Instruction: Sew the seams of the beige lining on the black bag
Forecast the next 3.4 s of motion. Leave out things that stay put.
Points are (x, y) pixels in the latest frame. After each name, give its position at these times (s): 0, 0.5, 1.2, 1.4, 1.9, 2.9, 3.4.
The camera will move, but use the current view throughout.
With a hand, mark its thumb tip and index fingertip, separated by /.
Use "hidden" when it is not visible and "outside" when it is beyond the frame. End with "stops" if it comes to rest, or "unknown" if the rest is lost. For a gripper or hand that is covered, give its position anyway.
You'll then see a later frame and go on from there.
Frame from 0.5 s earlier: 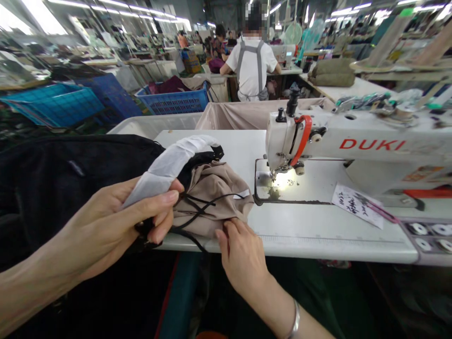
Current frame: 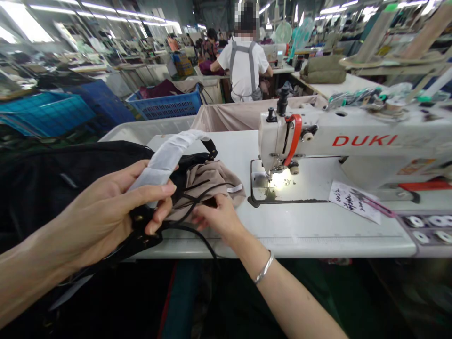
black bag with beige lining: (120, 193) (125, 195) (144, 208) (151, 217) (159, 219) (166, 214) (175, 229)
left hand: (177, 196)/(173, 189) (192, 195)/(187, 189) (193, 176)/(185, 162) (207, 175)/(205, 148) (234, 186)/(235, 189) (251, 183)/(251, 186) (249, 193)/(257, 201)
right hand: (193, 213)/(197, 206) (193, 204)/(204, 202) (229, 261)/(233, 262) (231, 259)/(235, 259) (237, 207)/(236, 197) (222, 241)/(215, 215) unknown

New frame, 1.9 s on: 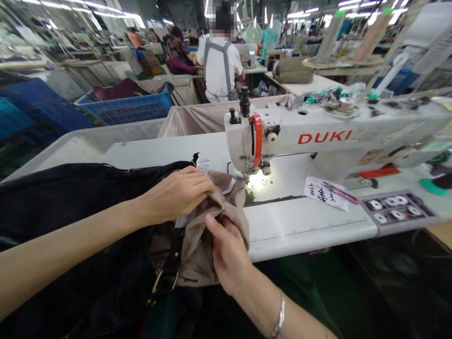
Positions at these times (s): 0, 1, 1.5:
black bag with beige lining: (109, 250) (118, 242) (137, 255)
left hand: (207, 195)/(210, 197) (224, 190)/(224, 193) (226, 200)/(236, 206)
right hand: (210, 218)/(210, 206) (198, 258)/(189, 230) unknown

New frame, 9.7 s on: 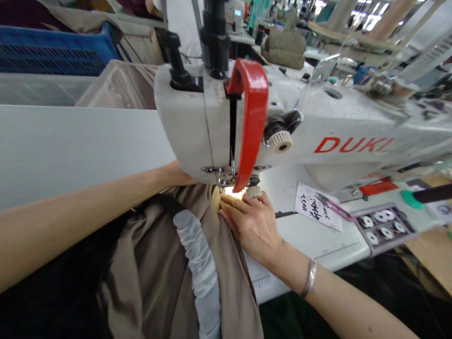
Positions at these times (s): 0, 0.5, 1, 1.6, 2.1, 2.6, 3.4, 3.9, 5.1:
black bag with beige lining: (78, 292) outside outside hidden hidden outside hidden hidden hidden
right hand: (221, 210)/(221, 204) (224, 209)/(220, 202) outside/(245, 319) outside outside outside (221, 262)/(211, 267) (222, 297)/(209, 287) (226, 336)/(213, 322)

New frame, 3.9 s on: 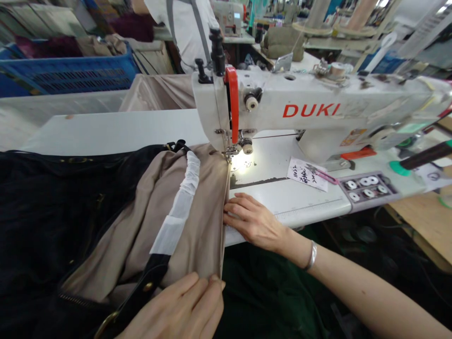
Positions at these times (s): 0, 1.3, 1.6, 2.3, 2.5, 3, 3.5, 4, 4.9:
black bag with beige lining: (85, 226) (94, 226) (91, 226) (113, 210) (131, 199) (128, 196) (132, 188) (142, 183) (145, 179)
left hand: (208, 308)/(223, 295) (217, 303)/(227, 292) (215, 302)/(229, 294) unknown
right hand: (230, 224)/(222, 220) (233, 240)/(225, 236) (235, 245)/(225, 238) (231, 245)/(226, 237) (233, 243)/(225, 238) (238, 242)/(230, 238) (234, 234)/(234, 234) (236, 228)/(235, 228) (236, 217)/(232, 217)

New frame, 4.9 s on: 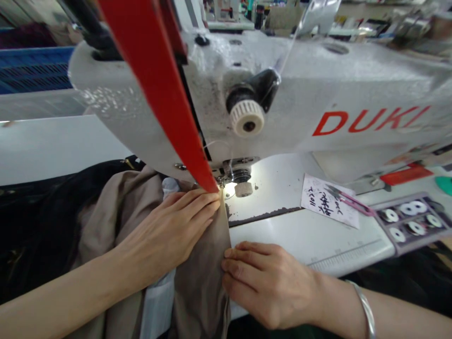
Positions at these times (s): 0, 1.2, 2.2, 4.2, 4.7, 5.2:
black bag with beige lining: (56, 254) (47, 272) (69, 247) (69, 222) outside (2, 294)
left hand: (204, 219)/(220, 209) (220, 242)/(229, 215) (216, 221)/(224, 203) unknown
right hand: (230, 294)/(225, 284) (231, 315)/(220, 293) (231, 278)/(219, 263) (224, 206)/(216, 207) (225, 206)/(214, 210) (220, 207)/(218, 211)

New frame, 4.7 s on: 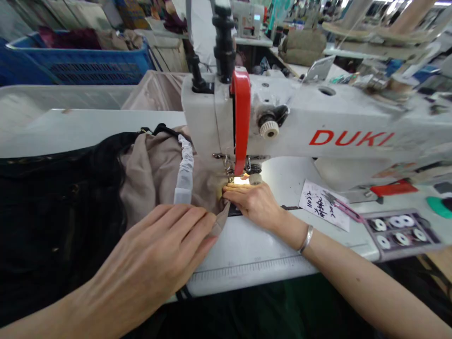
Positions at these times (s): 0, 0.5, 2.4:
black bag with beige lining: (88, 217) (87, 228) (115, 210)
left hand: (212, 242)/(211, 227) (221, 228)/(218, 219) (229, 234)/(226, 242)
right hand: (233, 198)/(223, 200) (229, 199)/(226, 202) (233, 231)/(233, 232)

